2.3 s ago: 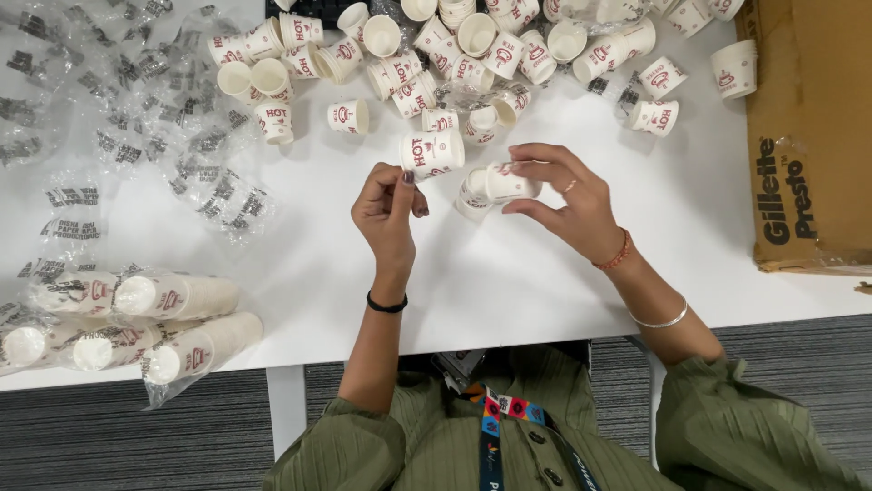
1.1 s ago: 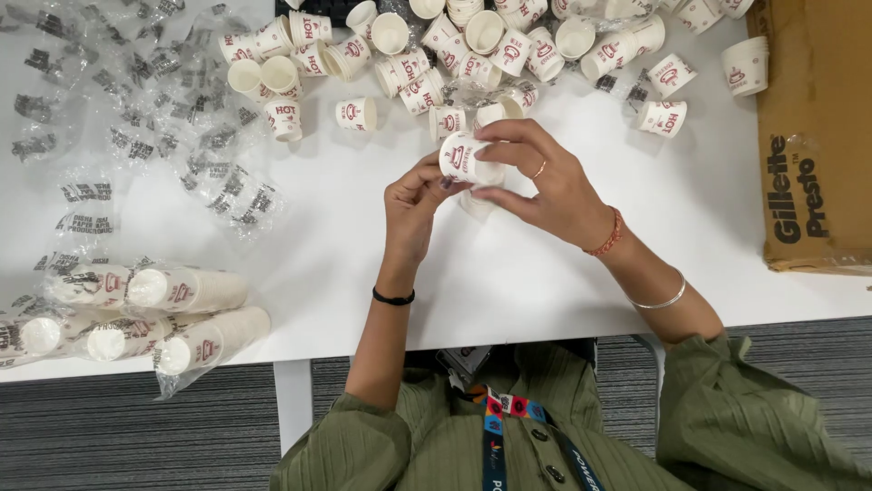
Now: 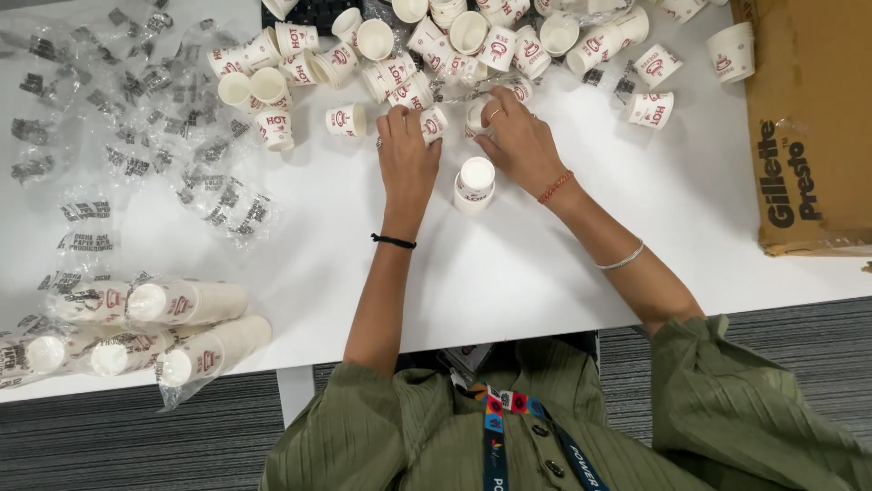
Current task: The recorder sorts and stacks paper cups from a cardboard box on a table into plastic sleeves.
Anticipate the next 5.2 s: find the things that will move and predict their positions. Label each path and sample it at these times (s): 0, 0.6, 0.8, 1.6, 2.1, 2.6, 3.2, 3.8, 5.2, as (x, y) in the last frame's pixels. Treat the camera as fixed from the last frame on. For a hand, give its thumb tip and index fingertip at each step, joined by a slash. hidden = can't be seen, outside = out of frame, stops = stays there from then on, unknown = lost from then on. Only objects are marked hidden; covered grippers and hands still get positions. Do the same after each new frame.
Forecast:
white paper cup with red print: (431, 125) (482, 166) (476, 172) hidden hidden hidden hidden hidden hidden
white paper cup with red print: (481, 116) (538, 101) (505, 152) (477, 173) (477, 173) (477, 173) hidden hidden hidden
white paper cup with red print: (346, 120) (346, 120) (346, 120) (354, 122) (359, 122) (376, 118) (423, 120) (473, 162) (465, 178)
white paper cup with red print: (514, 93) (514, 93) (514, 93) (507, 110) (517, 117) (520, 98) (481, 155) hidden hidden
white paper cup with red print: (650, 110) (650, 110) (650, 110) (650, 110) (650, 110) (650, 110) (650, 110) hidden (498, 148)
white paper cup with red print: (275, 130) (275, 130) (275, 130) (275, 130) (275, 130) (275, 130) (275, 130) (275, 130) (310, 97)
left hand: (434, 139)/(418, 110) (481, 192)/(481, 146) (467, 185)/(465, 129) (369, 136)/(344, 96) (348, 119)/(355, 97) (361, 116)/(357, 96) (421, 133)/(405, 82) (480, 195)/(478, 139) (329, 125)/(288, 93)
right hand: (477, 141)/(487, 118) (544, 111)/(571, 98) (510, 168)/(529, 144) (508, 133)/(522, 104) (533, 119)/(545, 110) (535, 100)/(516, 64) (496, 158)/(494, 88) (576, 109)/(576, 51) (512, 128)/(496, 125)

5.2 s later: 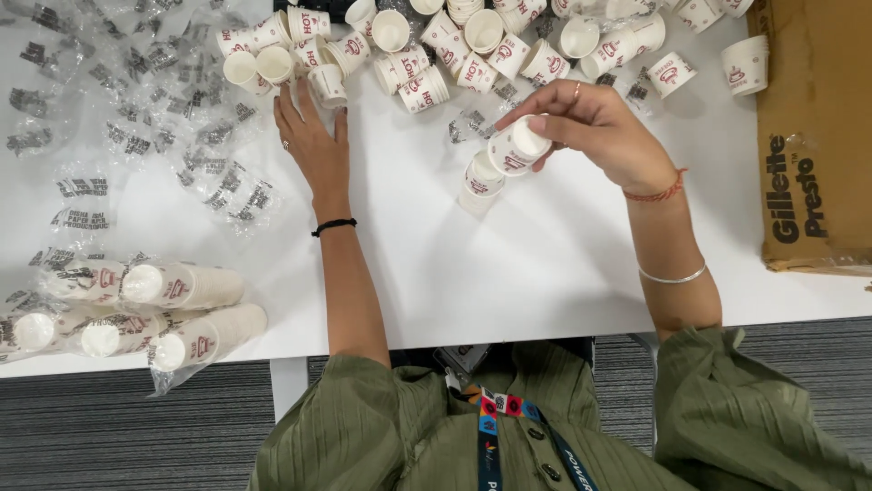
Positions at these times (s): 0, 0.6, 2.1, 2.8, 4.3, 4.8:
tall stack of paper cups: (481, 184) (481, 184) (485, 176) (277, 127) stops
white paper cup with red print: (518, 145) (488, 167) hidden hidden hidden hidden
white paper cup with red print: (327, 86) (336, 95) (488, 165) (261, 110) hidden hidden
short stack of paper cups: (424, 90) (424, 90) (424, 90) (424, 90) (454, 125) (450, 140)
left hand: (343, 115)/(303, 81) (351, 115)/(330, 76) (492, 224)/(498, 132) (320, 142)/(265, 103) (460, 144)/(453, 102) (462, 157)/(454, 118)
right hand: (534, 125)/(518, 122) (539, 103)/(526, 98) (605, 104)/(613, 87) (593, 113)/(601, 90) (472, 148)/(468, 95) (476, 170)/(482, 121)

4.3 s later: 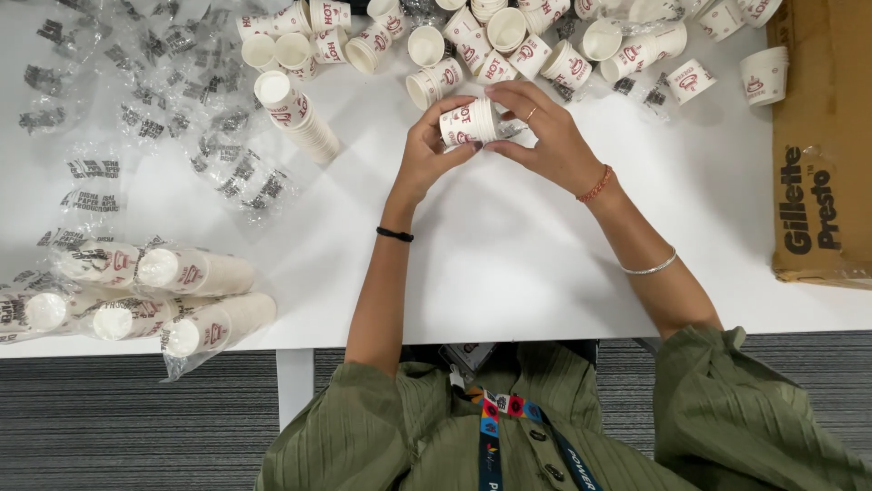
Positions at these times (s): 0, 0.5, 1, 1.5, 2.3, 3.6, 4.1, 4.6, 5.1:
short stack of paper cups: (469, 123) (464, 138) (455, 145) (466, 143) (441, 127) (460, 144) (482, 181) (480, 191) (480, 191)
nested white paper cups: (435, 85) (435, 85) (435, 85) (435, 85) (435, 85) (435, 85) (435, 85) (428, 86) (437, 132)
left hand: (474, 143)/(469, 100) (475, 156)/(468, 116) (472, 169)/(471, 129) (483, 168)/(479, 132) (461, 150)/(455, 106) (474, 181)/(468, 128) (488, 223)/(498, 175) (477, 206)/(486, 155) (424, 103)/(438, 86)
right hand: (487, 147)/(486, 92) (489, 170)/(498, 120) (495, 224)/(475, 184) (486, 174)/(494, 131) (492, 217)/(482, 179) (497, 213)/(480, 174) (509, 128)/(489, 119) (447, 99)/(438, 93) (466, 141)/(468, 122)

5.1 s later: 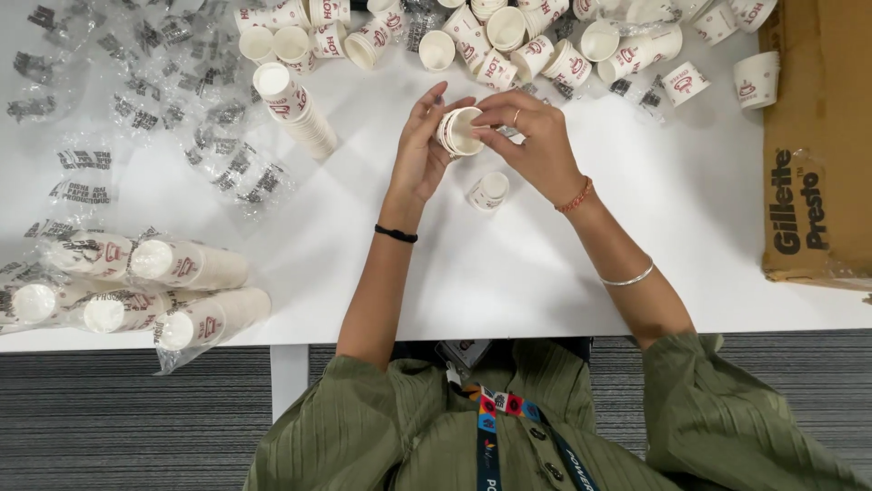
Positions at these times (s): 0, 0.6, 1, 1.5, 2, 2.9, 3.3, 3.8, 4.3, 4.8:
nested white paper cups: (461, 131) (470, 134) (469, 125) (455, 117) (454, 112) (437, 101) (452, 109) (473, 121) (434, 99) (478, 173)
left hand: (430, 100)/(444, 83) (479, 143)/(481, 111) (481, 138)/(473, 96) (478, 138)/(467, 89) (473, 130)/(459, 83) (459, 118)/(449, 81) (469, 128)/(459, 89) (489, 144)/(480, 102) (453, 116)/(444, 78) (475, 211)/(491, 163)
right hand: (472, 139)/(475, 120) (502, 119)/(507, 118) (510, 123)/(509, 115) (505, 160)/(511, 113) (496, 206)/(482, 174) (495, 189)/(481, 148) (495, 209)/(474, 170) (484, 156)/(482, 100) (496, 180)/(480, 137) (507, 211)/(486, 174)

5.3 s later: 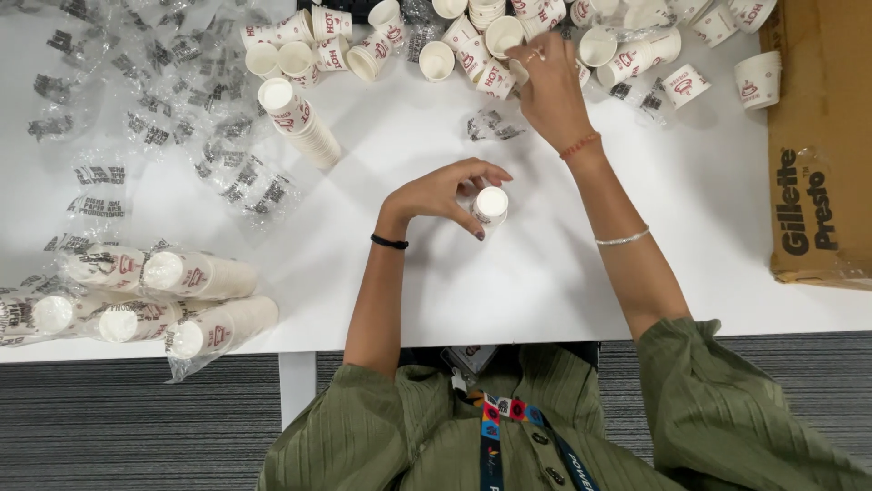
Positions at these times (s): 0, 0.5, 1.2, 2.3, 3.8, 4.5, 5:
nested white paper cups: (525, 64) (510, 82) (523, 126) (565, 69) hidden hidden hidden
nested white paper cups: hidden hidden hidden hidden (538, 68) (505, 120) (551, 114)
left hand: (481, 235)/(504, 184) (456, 120)/(469, 108) (478, 202)/(486, 162) (466, 184)/(455, 157) (466, 211)/(476, 182) (468, 128)/(478, 120) (470, 176)/(469, 140)
right hand: (527, 79)/(507, 62) (532, 65)/(535, 56) (546, 104)/(550, 95) (588, 99)/(565, 25) (510, 87)/(515, 67) (532, 97)/(535, 87) (574, 94)/(569, 83)

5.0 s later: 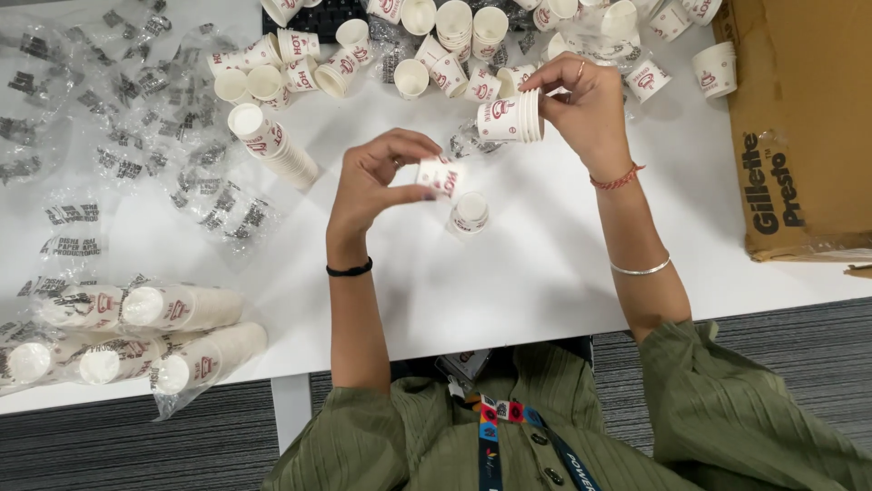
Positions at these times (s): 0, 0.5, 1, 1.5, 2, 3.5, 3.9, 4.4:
nested white paper cups: (511, 119) (509, 124) (508, 122) (515, 115) (513, 119) (535, 69) (541, 75) (506, 167)
left hand: (434, 186)/(430, 150) (478, 230)/(484, 195) (445, 178)/(431, 134) (472, 235)/(481, 184) (447, 181)/(438, 140) (447, 248)/(472, 213) (450, 252)/(483, 212) (468, 256)/(488, 157)
right hand: (531, 98)/(524, 87) (525, 104)/(521, 91) (520, 105)/(516, 95) (531, 89)/(530, 82) (526, 100)/(525, 92) (549, 102)/(534, 27) (565, 73)/(545, 39) (522, 165)/(515, 132)

